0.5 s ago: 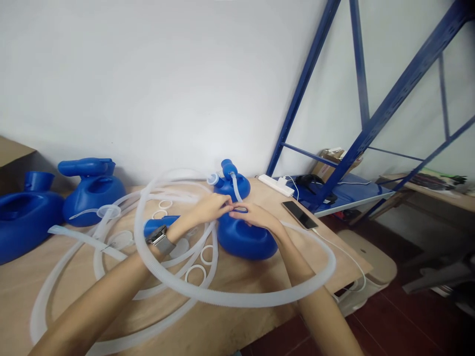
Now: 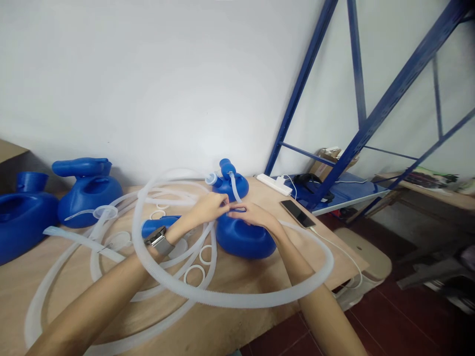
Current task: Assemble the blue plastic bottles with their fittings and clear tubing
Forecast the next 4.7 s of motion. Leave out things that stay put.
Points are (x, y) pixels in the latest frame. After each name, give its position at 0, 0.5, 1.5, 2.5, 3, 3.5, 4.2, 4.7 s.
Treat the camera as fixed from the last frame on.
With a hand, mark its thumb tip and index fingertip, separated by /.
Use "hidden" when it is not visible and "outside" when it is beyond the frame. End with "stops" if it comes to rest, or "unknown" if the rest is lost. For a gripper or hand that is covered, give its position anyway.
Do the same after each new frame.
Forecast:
large blue plastic bottle: (246, 236) (244, 237) (270, 240) (260, 233) (249, 225) stops
blue funnel cup fitting: (160, 225) (160, 225) (160, 225) (160, 225) (160, 225) (157, 206) (180, 181) (186, 178)
long clear corrugated tube: (237, 301) (236, 293) (261, 288) (246, 298) (233, 307) (197, 296) (199, 295) (209, 297)
white tube connector cap: hidden (223, 202) (213, 197) stops
left hand: (229, 205)/(226, 207) (228, 203)/(225, 200) (110, 263)/(116, 249) unknown
right hand: (227, 214)/(224, 209) (226, 213)/(224, 209) (262, 213)/(261, 208) (254, 213)/(251, 206) (186, 226)/(178, 214) (158, 205)/(160, 198) (190, 176)/(185, 171) (193, 173)/(192, 167)

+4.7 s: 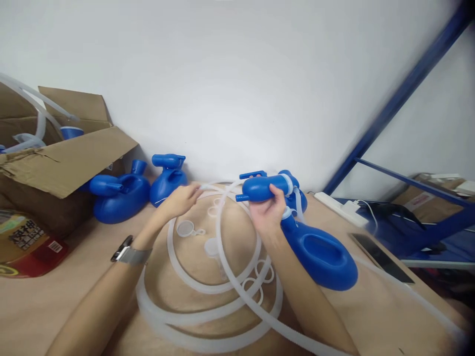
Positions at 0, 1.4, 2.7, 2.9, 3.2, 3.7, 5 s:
blue funnel cup fitting: (263, 188) (253, 188) (265, 188) (264, 189) (265, 192) (262, 189) (261, 194)
long clear corrugated tube: (276, 324) (274, 318) (283, 321) (281, 327) (275, 335) (281, 334) (284, 334)
left hand: (208, 193)/(204, 203) (234, 205)/(236, 210) (244, 214)/(237, 225) (242, 212)/(239, 219) (237, 213)/(242, 211) (243, 211)/(242, 219) (244, 212)/(238, 217)
right hand: (268, 184)/(265, 176) (253, 186)/(255, 175) (257, 187)/(258, 173) (257, 184)/(263, 174) (259, 185)/(264, 182) (256, 182)/(260, 178) (255, 188)/(262, 182)

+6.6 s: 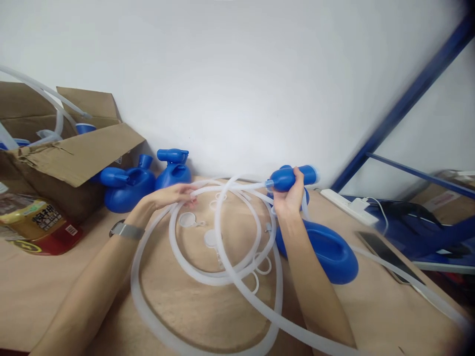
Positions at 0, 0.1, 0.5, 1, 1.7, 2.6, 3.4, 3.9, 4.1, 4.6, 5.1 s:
blue funnel cup fitting: hidden (294, 178) (286, 180) (266, 182) (256, 186) (254, 185) (258, 182) (256, 183) (267, 180) (249, 185) (251, 184)
left hand: (197, 198)/(200, 195) (197, 194)/(198, 193) (205, 194)/(202, 199) (223, 199)/(228, 193) (229, 202)/(230, 202) (229, 205)/(232, 204) (231, 206)/(232, 210) (231, 206)/(232, 208) (230, 205)/(234, 201) (236, 207)/(232, 198) (233, 208)/(223, 196)

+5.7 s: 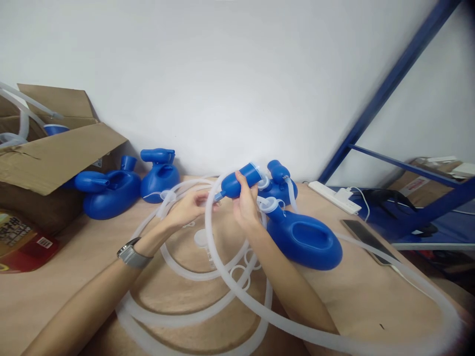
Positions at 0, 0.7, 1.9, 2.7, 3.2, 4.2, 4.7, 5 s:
left hand: (223, 209)/(222, 202) (220, 210)/(217, 210) (227, 208)/(225, 208) (218, 203)/(217, 194) (213, 202)/(214, 198) (219, 201)/(215, 202) (223, 203)/(212, 206) (222, 200)/(217, 204)
right hand: (237, 172)/(245, 168) (233, 174)/(242, 172) (235, 175)/(237, 169) (236, 171)/(243, 167) (233, 172)/(240, 170) (228, 174)/(234, 170) (227, 178)/(233, 174) (227, 175)/(235, 169)

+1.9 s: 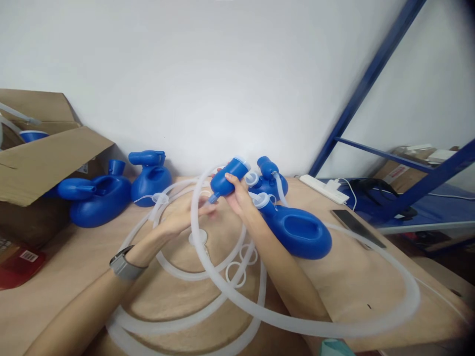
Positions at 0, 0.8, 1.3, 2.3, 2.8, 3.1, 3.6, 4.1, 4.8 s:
blue funnel cup fitting: (229, 177) (229, 177) (228, 178) (224, 179) (224, 182) (224, 179) (238, 172) (274, 188) (311, 195)
long clear corrugated tube: (275, 319) (274, 321) (278, 314) (274, 310) (274, 308) (275, 311) (276, 317) (318, 335) (308, 314)
left hand: (218, 206)/(217, 206) (210, 202)/(209, 193) (205, 201)/(206, 198) (211, 200)/(207, 202) (215, 201)/(204, 206) (213, 199)/(209, 203) (212, 203)/(214, 201) (251, 226)/(251, 234) (314, 215)/(310, 220)
right hand: (224, 174)/(227, 167) (225, 169)/(233, 165) (222, 170)/(230, 168) (217, 173)/(224, 169) (217, 176)/(224, 173) (217, 173)/(225, 168) (233, 161)/(238, 161) (278, 187)/(273, 177) (309, 191)/(305, 186)

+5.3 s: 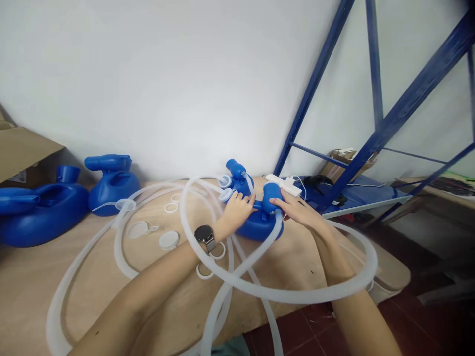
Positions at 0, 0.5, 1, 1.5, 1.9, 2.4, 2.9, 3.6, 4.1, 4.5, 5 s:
large blue plastic bottle: (260, 222) (259, 220) (265, 219) (268, 209) (267, 200) stops
blue funnel cup fitting: (272, 197) (290, 187) (269, 188) (276, 186) (276, 178) stops
long clear corrugated tube: (271, 294) (270, 275) (262, 279) (260, 259) (271, 255) stops
white tube connector cap: (226, 195) (226, 195) (232, 194) (241, 189) (245, 186) stops
coiled clear tube with cap: (132, 274) (132, 274) (132, 274) (132, 274) (132, 274) (132, 274) (132, 274) (132, 274) (88, 264) (73, 256) (136, 271)
white plastic ring: (217, 250) (217, 250) (217, 250) (217, 250) (217, 250) (217, 250) (213, 235) (227, 224) (231, 218) hidden hidden
left hand: (255, 208)/(254, 194) (243, 219)/(254, 208) (246, 220)/(257, 213) (258, 215)/(265, 202) (259, 209)/(266, 200) (193, 230)/(199, 226) (154, 241)/(158, 239) (117, 238)/(132, 222) (123, 232)/(120, 215) (112, 223)/(115, 216) (131, 211)/(127, 200)
right hand: (267, 199)/(271, 190) (290, 185)/(287, 190) (268, 185)/(268, 189) (283, 183)/(281, 195) (323, 271)/(315, 260) (219, 297)/(213, 271) (212, 228)/(211, 227) (228, 218)/(225, 218) (229, 214)/(228, 206) unknown

